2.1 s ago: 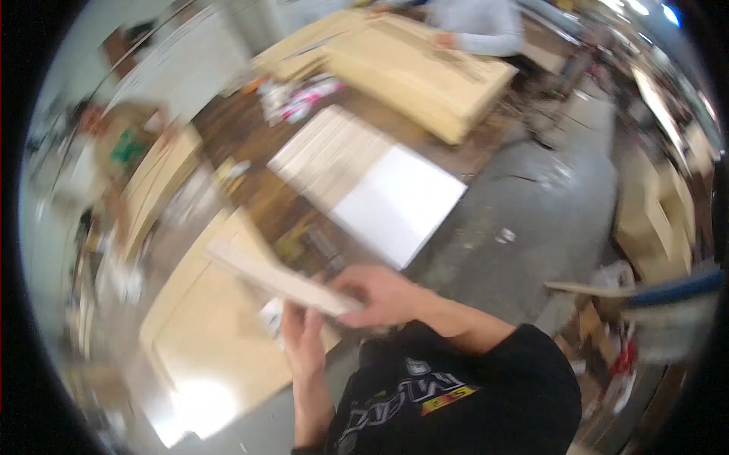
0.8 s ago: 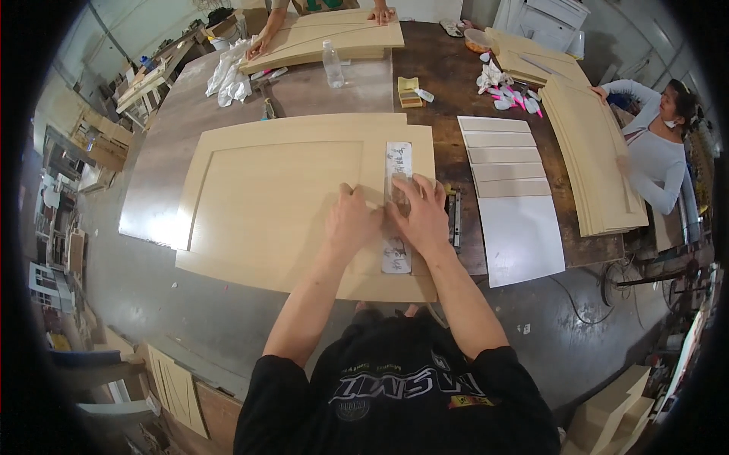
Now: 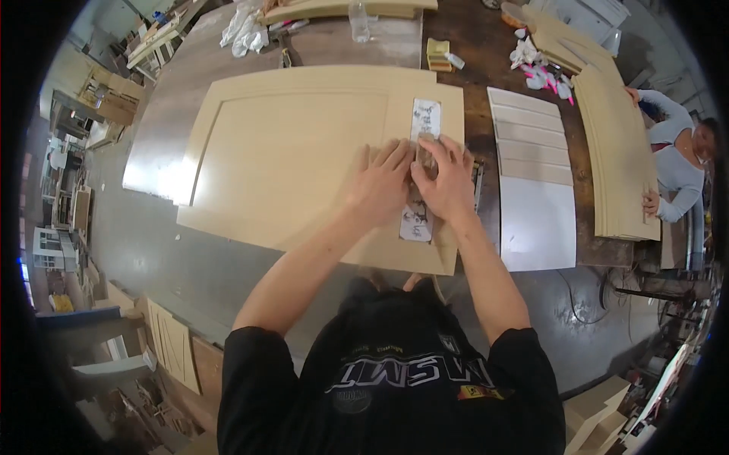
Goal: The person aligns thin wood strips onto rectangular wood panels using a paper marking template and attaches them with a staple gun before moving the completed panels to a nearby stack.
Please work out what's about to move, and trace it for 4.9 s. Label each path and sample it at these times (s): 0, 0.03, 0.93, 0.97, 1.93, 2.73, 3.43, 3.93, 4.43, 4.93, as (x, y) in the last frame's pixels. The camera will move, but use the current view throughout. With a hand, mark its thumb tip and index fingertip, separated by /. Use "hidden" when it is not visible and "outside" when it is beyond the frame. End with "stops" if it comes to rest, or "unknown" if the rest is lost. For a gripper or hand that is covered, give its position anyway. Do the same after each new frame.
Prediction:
yellow and black staple gun: (476, 185) (476, 185) (475, 193) (476, 192) (438, 107) (429, 110) (423, 226) (407, 224) (500, 204) (472, 201)
left hand: (403, 171)/(407, 143) (406, 168)/(413, 139) (396, 147)/(380, 104) (398, 148)/(383, 104) (403, 148)/(390, 106) (407, 143)/(392, 104) (368, 226)/(377, 195) (374, 235)/(380, 190) (377, 229)/(375, 186) (375, 228)/(371, 191)
right hand: (419, 166)/(427, 140) (421, 166)/(429, 140) (440, 187)/(447, 174) (445, 186)/(452, 172) (417, 99)/(420, 101) (402, 93)/(414, 103) (427, 244)/(418, 202) (407, 244)/(401, 199) (493, 185)/(500, 178) (412, 185)/(426, 152)

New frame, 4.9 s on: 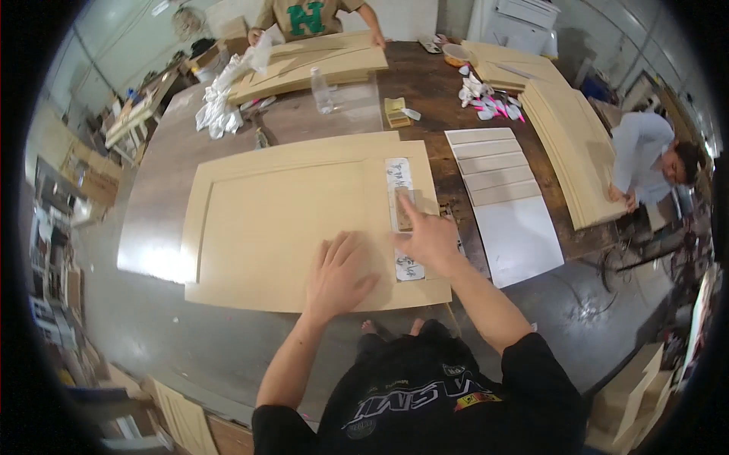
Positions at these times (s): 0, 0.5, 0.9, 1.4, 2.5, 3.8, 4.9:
white marking template with wooden handle: (404, 216) (458, 196) (434, 180) stops
rectangular wood panel: (310, 224) (310, 224) (307, 234) (294, 242) (378, 178) outside outside
left hand: (374, 275)/(364, 245) (370, 273)/(359, 246) (361, 288)/(354, 263) (281, 302)/(280, 287) (297, 276)/(318, 243) outside outside
right hand: (398, 232)/(404, 201) (455, 205)/(465, 183) (446, 196)/(457, 179) (454, 244)/(452, 223) (647, 187)/(642, 168) outside (407, 354)/(404, 355)

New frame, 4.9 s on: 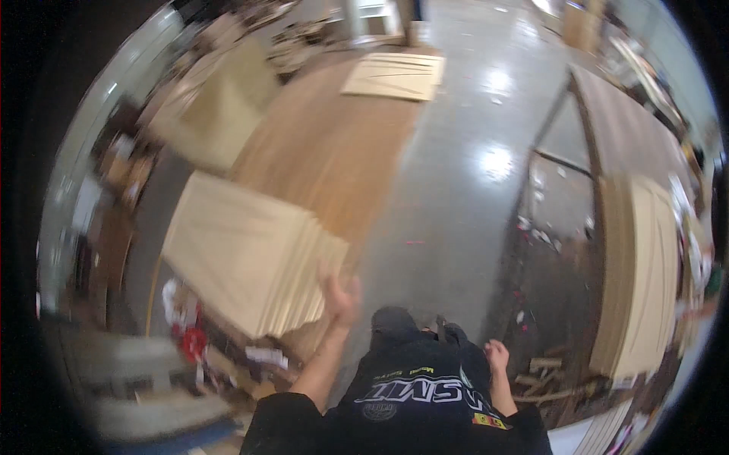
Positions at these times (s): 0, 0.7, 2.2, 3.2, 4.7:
white marking template with wooden handle: (621, 379) (621, 379) hidden (620, 395) (637, 352)
rectangular wood panel: (649, 273) (644, 268) (628, 282) stops
left hand: (353, 280)/(332, 262) (614, 242)/(633, 231) (640, 179)/(644, 170) (618, 309)/(631, 304) (627, 272)/(635, 272)
right hand: (490, 342)/(488, 339) (608, 368)/(612, 377) (624, 385)/(619, 388) (617, 394)/(614, 401) (572, 430)/(579, 434)

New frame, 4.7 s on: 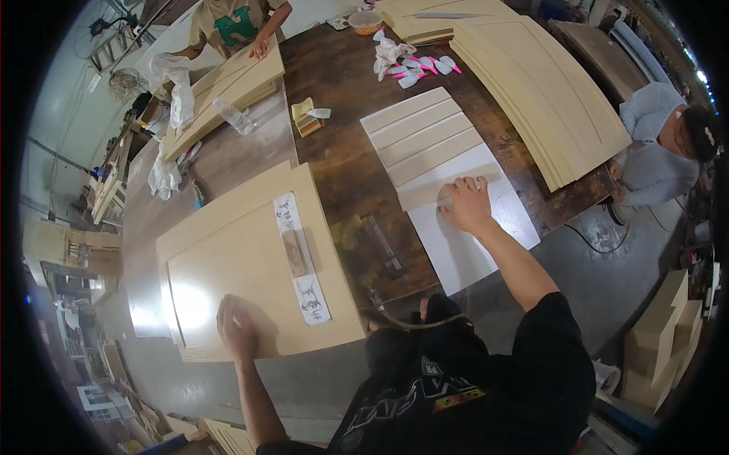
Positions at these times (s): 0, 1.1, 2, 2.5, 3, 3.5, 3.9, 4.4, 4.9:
thin wood strip: (449, 187) (427, 208) (272, 312) (281, 270) (287, 262) (287, 263) (290, 262) stops
left hand: (241, 312)/(234, 298) (329, 313)/(318, 292) (284, 332)/(272, 301) (287, 275)/(272, 262) (293, 267)/(280, 255) (299, 280)/(283, 260) (288, 268)/(278, 243) (289, 249)/(272, 214) (273, 247)/(262, 222)
right hand: (446, 205)/(448, 182) (422, 206)/(415, 187) (363, 204)/(364, 206) (301, 257)/(302, 221) (301, 258)/(298, 224) (304, 249)/(322, 202) (304, 251)/(324, 204) (342, 215)/(345, 197) (353, 215)/(363, 204)

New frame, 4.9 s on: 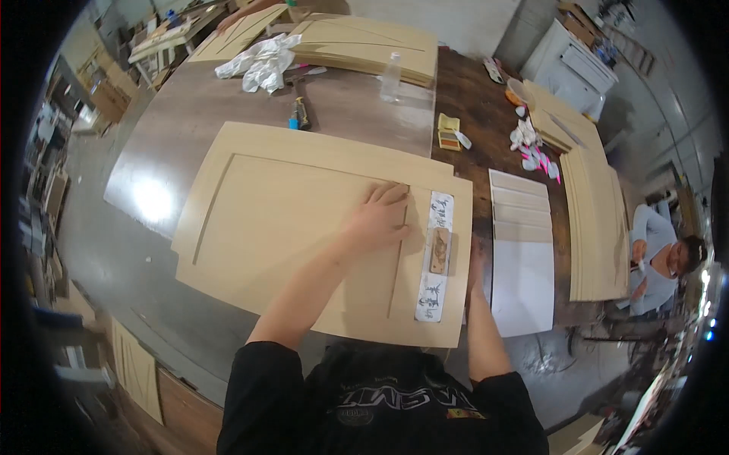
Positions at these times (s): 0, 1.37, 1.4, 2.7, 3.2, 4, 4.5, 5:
yellow and black staple gun: hidden (469, 215) (471, 220) (491, 283) (469, 278) stops
rectangular wood panel: (322, 233) (322, 233) (322, 233) (322, 233) (322, 233) (327, 239) (332, 246) (382, 160)
left hand: (408, 227)/(405, 198) (407, 228)/(405, 201) (407, 229)/(404, 201) (396, 300)/(398, 264) (395, 299)/(395, 266) (370, 330)/(374, 299) (286, 268)/(274, 245) (314, 219)/(352, 204)
right hand: (463, 240)/(464, 234) (448, 203)/(447, 182) (452, 205)/(450, 179) (483, 270)/(492, 256) (428, 256)/(444, 228) (472, 257)/(484, 239) (503, 298)/(502, 268) (597, 229)/(601, 196)

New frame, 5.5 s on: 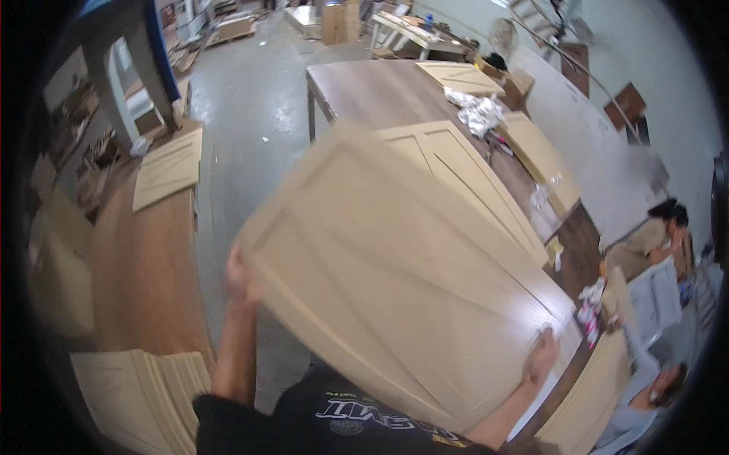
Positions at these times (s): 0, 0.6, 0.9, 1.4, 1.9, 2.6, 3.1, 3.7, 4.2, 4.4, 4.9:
rectangular wood panel: (399, 284) (217, 385) (176, 410) hidden (114, 430) (127, 388) hidden hidden hidden hidden hidden
rectangular wood panel: (461, 182) (461, 182) (461, 182) (461, 182) (461, 182) (461, 182) (457, 185) (465, 168) (450, 194) (461, 165) (470, 176)
left hand: (239, 242)/(260, 229) (170, 434)/(177, 425) outside/(178, 449) outside (168, 449)/outside (331, 313)/(331, 293) (422, 165)/(427, 150) (440, 145)/(444, 133) (458, 187)/(463, 186) (446, 146)/(451, 132) (391, 145)/(396, 130)
right hand: (548, 328)/(540, 326) (369, 302)/(363, 295) (257, 298)/(261, 286) (129, 373)/(136, 374) (289, 369)/(291, 367) (452, 316)/(447, 320) (484, 278)/(498, 277) (490, 279)/(497, 276) (489, 283)/(498, 281) (490, 281)/(498, 279) (492, 313)/(506, 316)

